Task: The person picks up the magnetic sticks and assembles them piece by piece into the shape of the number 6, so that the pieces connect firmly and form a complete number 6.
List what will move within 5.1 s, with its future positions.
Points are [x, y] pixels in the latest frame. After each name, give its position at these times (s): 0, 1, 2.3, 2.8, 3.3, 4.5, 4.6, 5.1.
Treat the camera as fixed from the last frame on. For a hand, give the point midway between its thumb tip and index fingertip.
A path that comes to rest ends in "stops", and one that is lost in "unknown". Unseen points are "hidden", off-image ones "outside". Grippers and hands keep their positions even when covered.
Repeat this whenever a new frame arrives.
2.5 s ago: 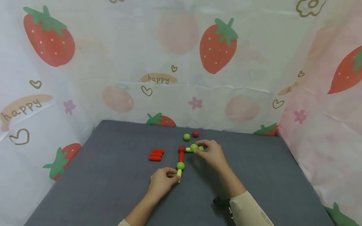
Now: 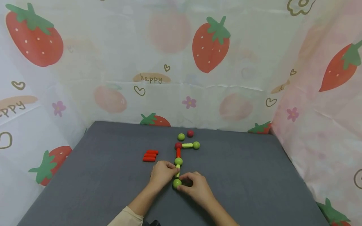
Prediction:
red magnetic stick: [149, 159] [149, 159] [149, 159] [149, 160] [150, 162] [163, 183] [165, 186] [173, 196]
left hand: [176, 166] [173, 166] [148, 156] [148, 157] [149, 160] [161, 179] [162, 181] [170, 190]

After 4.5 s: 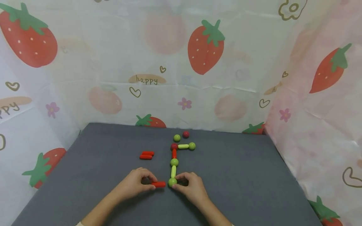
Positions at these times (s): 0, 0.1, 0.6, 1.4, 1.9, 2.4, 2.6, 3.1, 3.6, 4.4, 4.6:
red magnetic stick: [159, 185] [160, 187] [168, 197] [172, 198] [171, 198] [171, 198] [171, 198] [171, 198] [171, 198] [172, 197] [176, 194]
left hand: [157, 180] [158, 182] [166, 191] [168, 191] [167, 179] [170, 178] stops
right hand: [172, 177] [172, 177] [172, 177] [172, 178] [172, 178] [172, 177] [172, 177] [174, 177] [171, 191] [171, 192] [175, 188]

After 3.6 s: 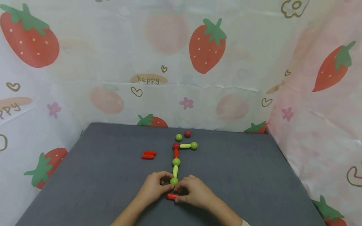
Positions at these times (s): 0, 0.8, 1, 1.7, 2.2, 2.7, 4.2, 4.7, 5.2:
red magnetic stick: [173, 197] [175, 196] [178, 193] [186, 165] [187, 162] [185, 163] stops
right hand: [173, 190] [173, 191] [177, 188] [184, 162] [185, 158] [183, 159] [174, 145] [160, 139] [154, 145]

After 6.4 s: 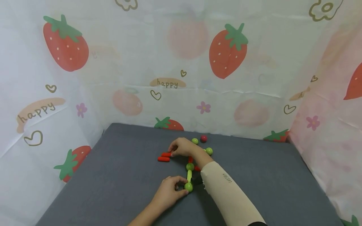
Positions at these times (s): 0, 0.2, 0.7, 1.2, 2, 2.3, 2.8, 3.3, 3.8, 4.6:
red magnetic stick: [167, 154] [169, 151] [177, 147] [188, 156] [200, 174] [200, 178] [200, 184] [199, 189] stops
left hand: [186, 182] [186, 182] [187, 183] [187, 183] [187, 182] [187, 182] [187, 182] [187, 182] [187, 182] [190, 165]
right hand: [169, 151] [170, 149] [179, 145] [189, 154] [200, 171] [200, 176] [200, 180] [200, 185] stops

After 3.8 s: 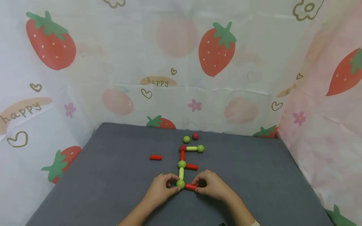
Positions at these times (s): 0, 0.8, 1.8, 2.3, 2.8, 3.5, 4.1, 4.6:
left hand: [179, 179] [182, 162] [190, 163] stops
right hand: [191, 182] [191, 182] [191, 182] [191, 182] [193, 172] [195, 132] [193, 134] [192, 134]

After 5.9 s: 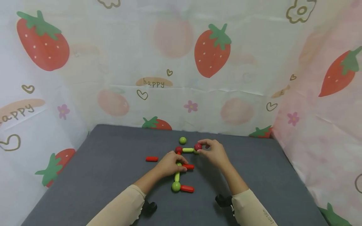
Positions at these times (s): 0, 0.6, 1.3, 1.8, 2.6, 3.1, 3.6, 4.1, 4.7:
red magnetic stick: [152, 159] [152, 159] [152, 159] [152, 159] [152, 159] [152, 159] [152, 159] [155, 159] [162, 159]
red magnetic ball: [198, 147] [199, 167] stops
left hand: [186, 163] [186, 163] [186, 164] [185, 163] [165, 152] [149, 154] [150, 157] [153, 157] [158, 157]
right hand: [195, 145] [195, 163] stops

